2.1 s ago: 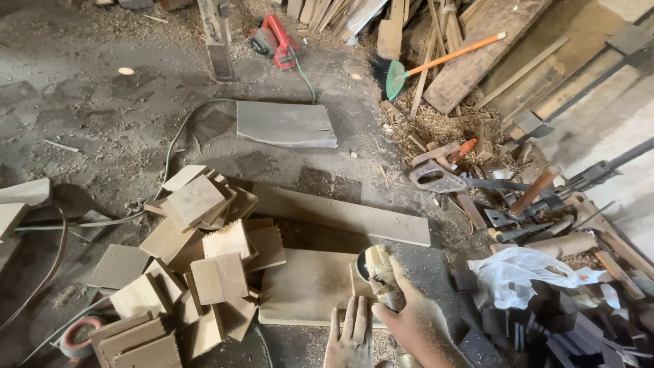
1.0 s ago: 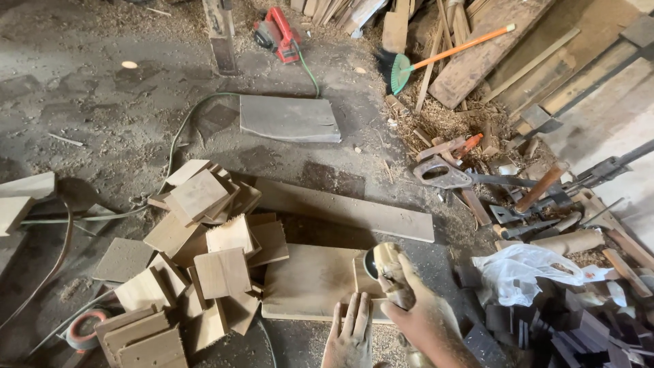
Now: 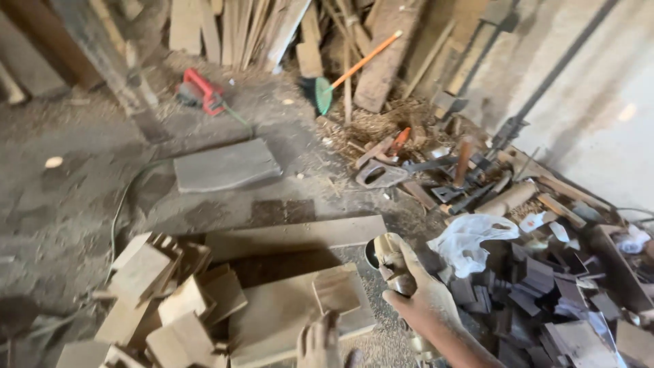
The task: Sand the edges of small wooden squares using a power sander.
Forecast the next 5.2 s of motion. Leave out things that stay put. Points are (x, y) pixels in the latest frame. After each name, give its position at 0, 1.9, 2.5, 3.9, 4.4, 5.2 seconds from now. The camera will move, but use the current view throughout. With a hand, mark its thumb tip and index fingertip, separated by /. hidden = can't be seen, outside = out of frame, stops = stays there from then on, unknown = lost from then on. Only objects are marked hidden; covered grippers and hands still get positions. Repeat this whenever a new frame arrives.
dusty angle grinder sander: (394, 265) (408, 268) (385, 275) (360, 298) (344, 310) (343, 305)
small wooden square: (181, 342) (193, 328) (294, 303) (324, 315) stops
left hand: (357, 347)/(329, 317) (214, 329)/(147, 334) (292, 318)/(280, 313) (319, 323)/(320, 313) (317, 323)/(321, 319) (318, 321)/(320, 313)
right hand: (391, 298)/(403, 239) (413, 281)/(406, 274) (391, 296)/(388, 291) (375, 336)/(354, 278) (359, 340)/(342, 285) (360, 342)/(345, 284)

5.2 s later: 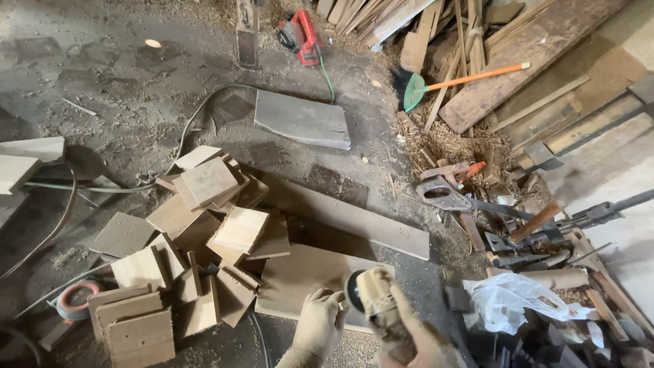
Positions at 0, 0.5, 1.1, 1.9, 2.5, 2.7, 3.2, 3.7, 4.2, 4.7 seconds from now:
dusty angle grinder sander: (382, 310) (419, 301) (442, 311) (407, 310) (408, 311) (436, 304) (403, 316) (429, 310) (445, 318) (415, 306)
small wooden square: (344, 304) (357, 302) (352, 291) (361, 307) (360, 307) (371, 304) (357, 306) (370, 303) (364, 299) (364, 299)
right hand: (386, 353)/(393, 291) (412, 344)/(436, 281) (429, 358)/(459, 298) (400, 355)/(416, 291) (405, 353)/(423, 283) (428, 347)/(454, 283) (399, 363)/(416, 291) (422, 351)/(450, 284) (432, 362)/(463, 300) (410, 349)/(429, 287)

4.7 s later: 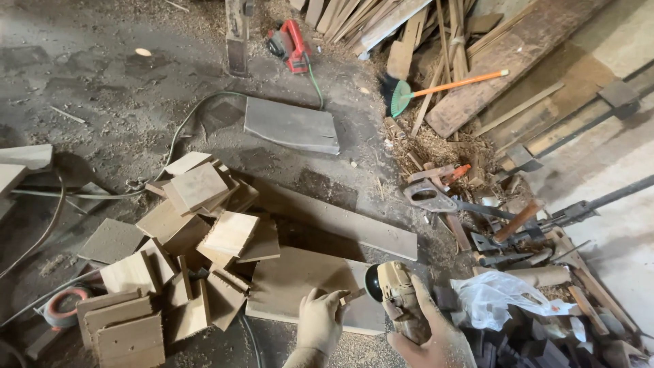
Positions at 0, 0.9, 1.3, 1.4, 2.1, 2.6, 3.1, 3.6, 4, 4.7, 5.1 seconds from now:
dusty angle grinder sander: (402, 300) (375, 307) (398, 303) (387, 304) (434, 304) (414, 298) (397, 298) (404, 299) (378, 306) (434, 302) (442, 302)
small wooden square: (354, 296) (339, 302) (351, 300) (348, 300) (356, 296) (359, 294) (354, 296) (358, 295) (342, 301) (365, 297) (357, 291)
right hand: (397, 341)/(414, 281) (374, 351)/(386, 281) (394, 343)/(415, 277) (384, 347)/(403, 279) (421, 340)/(455, 286) (406, 341)/(433, 282) (393, 342)/(410, 281) (399, 341)/(420, 277) (372, 350)/(389, 283) (423, 343)/(449, 288) (428, 346)/(452, 292)

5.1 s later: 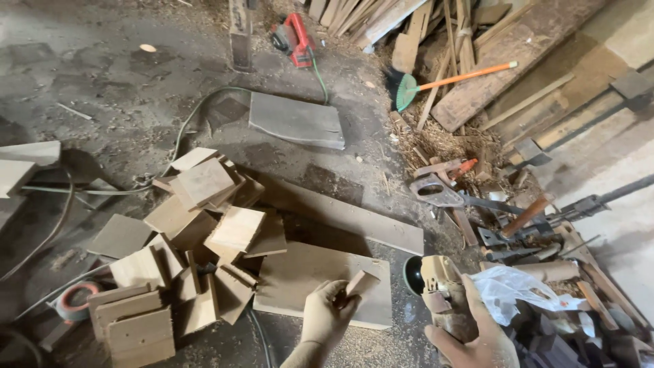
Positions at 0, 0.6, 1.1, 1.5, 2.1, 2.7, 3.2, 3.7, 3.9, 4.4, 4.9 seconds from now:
dusty angle grinder sander: (447, 294) (414, 298) (395, 301) (392, 300) (438, 308) (395, 291) (383, 284) (362, 284) stops
small wooden square: (361, 285) (358, 299) (351, 298) (350, 300) (346, 288) (354, 290) (349, 284) (342, 291) stops
left hand: (355, 301)/(354, 290) (353, 306)/(354, 296) (349, 307)/(353, 298) (352, 304)/(352, 298) (357, 313)/(349, 279) (362, 344)/(342, 297) (365, 349)/(346, 299) (346, 310)/(340, 298) (341, 317)/(336, 296) (343, 315)/(338, 303) (344, 318)/(335, 304)
right hand: (432, 338)/(456, 284) (407, 344)/(430, 280) (393, 349)/(409, 283) (389, 341)/(410, 275) (426, 347)/(455, 293) (388, 328)/(409, 274) (374, 321)/(398, 270) (358, 321)/(375, 266) (358, 319)/(375, 265) (360, 313)/(378, 256) (361, 314)/(379, 260)

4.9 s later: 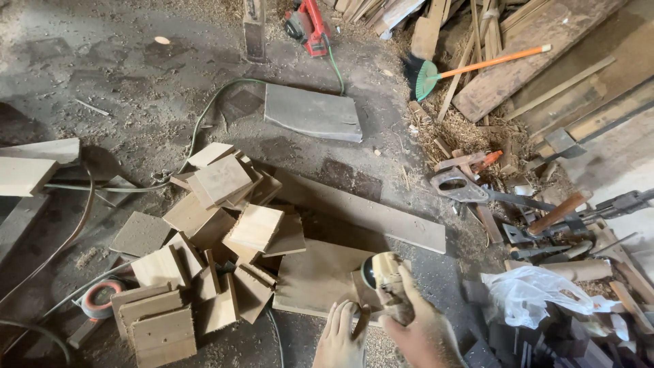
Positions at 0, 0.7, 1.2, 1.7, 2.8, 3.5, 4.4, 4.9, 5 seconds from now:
dusty angle grinder sander: (390, 285) (397, 293) (381, 282) (442, 281) (437, 304) (409, 290) (399, 279) (413, 294) (403, 288)
small wooden square: (367, 290) (367, 288) (367, 289) (377, 289) (389, 294) (381, 288) stops
left hand: (369, 321)/(359, 307) (363, 329)/(368, 308) (369, 327)/(354, 306) (371, 334)/(368, 307) (409, 355)/(387, 310) (395, 353)/(387, 313) (381, 333)/(384, 313) stops
right hand: (388, 320)/(406, 264) (394, 332)/(408, 275) (380, 316)/(395, 259) (431, 316)/(458, 264) (429, 341)/(452, 290) (402, 328)/(427, 275) (392, 314)/(417, 261) (404, 328)/(432, 277) (396, 323)/(422, 272)

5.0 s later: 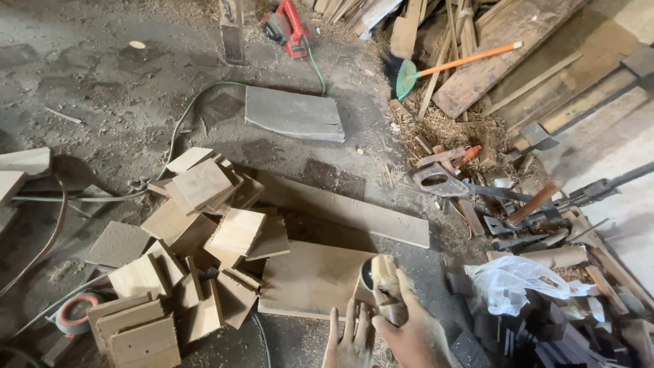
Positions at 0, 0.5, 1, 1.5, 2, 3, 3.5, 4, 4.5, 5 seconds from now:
dusty angle grinder sander: (387, 287) (408, 299) (380, 281) (430, 309) (462, 328) (429, 297) (441, 289) (443, 287) (487, 293) (464, 299)
small wooden square: (367, 290) (371, 291) (365, 291) (376, 292) (380, 287) (377, 287) (376, 283) (381, 284) (388, 288) (388, 290)
left hand: (370, 335)/(373, 314) (374, 344)/(372, 313) (374, 344)/(371, 313) (384, 362)/(376, 314) (377, 306)/(381, 260) (390, 352)/(379, 305) (389, 349)/(378, 305) (382, 354)/(381, 303) (382, 367)/(380, 312) (384, 367)/(387, 307)
right hand: (381, 323)/(405, 270) (400, 335)/(420, 284) (376, 319)/(396, 266) (422, 341)/(453, 287) (448, 363)/(472, 305) (416, 330)/(441, 282) (427, 320)/(461, 275) (432, 320)/(459, 275) (473, 325)/(500, 273) (458, 331)/(483, 285)

